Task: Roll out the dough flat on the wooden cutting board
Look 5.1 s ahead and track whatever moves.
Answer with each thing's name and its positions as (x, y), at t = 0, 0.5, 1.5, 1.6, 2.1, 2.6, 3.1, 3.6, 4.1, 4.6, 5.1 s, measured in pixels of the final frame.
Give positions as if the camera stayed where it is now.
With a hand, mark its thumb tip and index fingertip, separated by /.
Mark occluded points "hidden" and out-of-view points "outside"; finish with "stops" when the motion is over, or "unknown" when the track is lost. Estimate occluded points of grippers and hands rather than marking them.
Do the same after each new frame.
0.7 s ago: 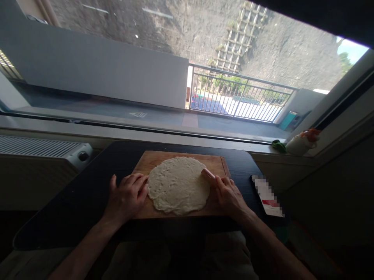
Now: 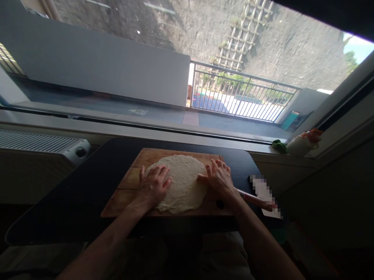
wooden rolling pin: (235, 192) (232, 192) (231, 190) (229, 179) (228, 174) (227, 171) (225, 169) (224, 166) (222, 164) (224, 167) (227, 172)
left hand: (170, 179)/(171, 170) (170, 178)/(171, 170) (170, 178)/(171, 170) (170, 178)/(171, 170) (169, 179)/(171, 170) (169, 179)/(170, 170) (169, 179)/(170, 170) (175, 174)/(175, 169) (181, 158)/(185, 159) (180, 160)/(185, 161) (184, 160)/(186, 163)
right hand: (207, 167)/(210, 162) (205, 167)/(207, 160) (199, 178)/(198, 167) (201, 170)/(201, 165) (206, 166)/(207, 172) (200, 164)/(199, 159) (200, 159)/(199, 155) (198, 156)/(198, 150) (200, 152)/(200, 146) (203, 159)/(201, 153) (205, 164)/(206, 160)

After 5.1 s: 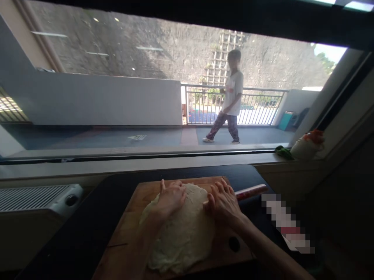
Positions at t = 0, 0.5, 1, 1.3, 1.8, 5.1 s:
wooden rolling pin: (236, 196) (239, 201) (237, 196) (239, 202) (236, 195) (223, 191)
left hand: (186, 191)/(189, 192) (186, 194)/(189, 192) (195, 181)/(192, 183) (197, 185)/(193, 185) (184, 191)/(178, 188) (186, 186)/(185, 189)
right hand: (209, 191)/(210, 184) (213, 203)/(215, 189) (208, 196)/(212, 183) (210, 207)/(211, 190) (204, 192)/(205, 182) (196, 177)/(200, 169)

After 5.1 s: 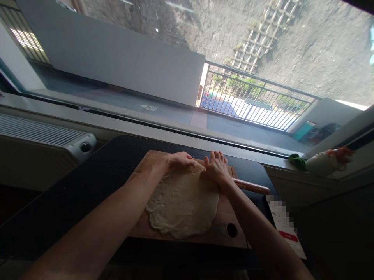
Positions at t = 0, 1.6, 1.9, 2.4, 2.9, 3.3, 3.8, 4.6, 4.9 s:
flat round sheet of dough: (182, 201) hidden (180, 191) (183, 190) (182, 189) (181, 190) (180, 192) (184, 185) (183, 187)
wooden rolling pin: (233, 181) (241, 180) (237, 185) (237, 184) (236, 184) (239, 186) (244, 187) stops
right hand: (207, 160)/(211, 154) (233, 173)/(234, 173) (228, 173)/(230, 171) (227, 172)/(229, 170) (227, 172)/(230, 170) (229, 174)/(233, 173) (213, 182)/(217, 183) (209, 170)/(208, 172) (206, 171)/(208, 171)

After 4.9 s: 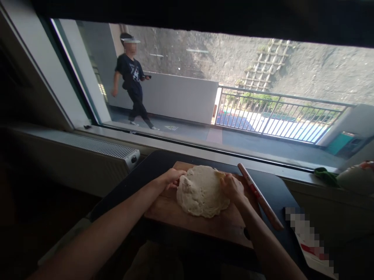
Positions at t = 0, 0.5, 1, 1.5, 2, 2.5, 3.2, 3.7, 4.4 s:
flat round sheet of dough: (203, 191) (211, 198) stops
left hand: (190, 176)/(188, 179) (193, 175)/(186, 178) (202, 174)/(200, 173) (205, 169)/(202, 171) unknown
right hand: (222, 179)/(224, 179) (230, 182)/(232, 183) (230, 181)/(229, 186) (227, 177)/(228, 180) (224, 170)/(221, 169) (225, 173)/(226, 176) (218, 175)/(216, 172) (219, 176)/(217, 171) (243, 175)/(244, 173)

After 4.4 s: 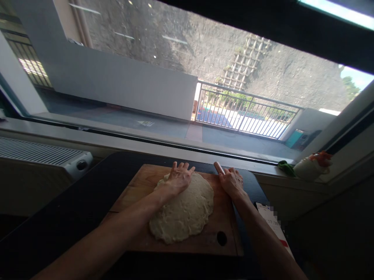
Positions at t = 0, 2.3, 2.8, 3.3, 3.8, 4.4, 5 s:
wooden rolling pin: (236, 194) (226, 189) (218, 195) (215, 201) (215, 203) (220, 209) (232, 207)
left hand: (190, 175)/(194, 173) (173, 180)/(174, 183) stops
right hand: (219, 175)/(220, 172) (198, 172)/(202, 171) (193, 174)/(198, 169) (193, 201)/(198, 185) (197, 200)/(200, 184) (212, 200)/(214, 206) (209, 186)/(210, 179)

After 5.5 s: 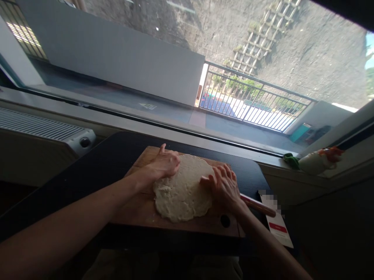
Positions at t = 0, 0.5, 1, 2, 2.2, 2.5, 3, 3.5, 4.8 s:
flat round sheet of dough: (184, 187) (184, 187) (184, 187) (184, 187) (184, 187) (184, 187) (186, 188) (184, 182) (175, 186)
wooden rolling pin: (237, 196) (238, 187) (236, 196) (237, 183) (235, 192) (238, 182) (248, 188) (242, 192) (231, 199)
right hand: (212, 171)/(214, 163) (216, 168)/(217, 165) (213, 172)/(215, 165) (214, 165)/(219, 160) (211, 168)/(213, 162) (224, 159)/(225, 161) (236, 176)/(237, 177) (230, 180)/(231, 180) (203, 179)/(207, 169)

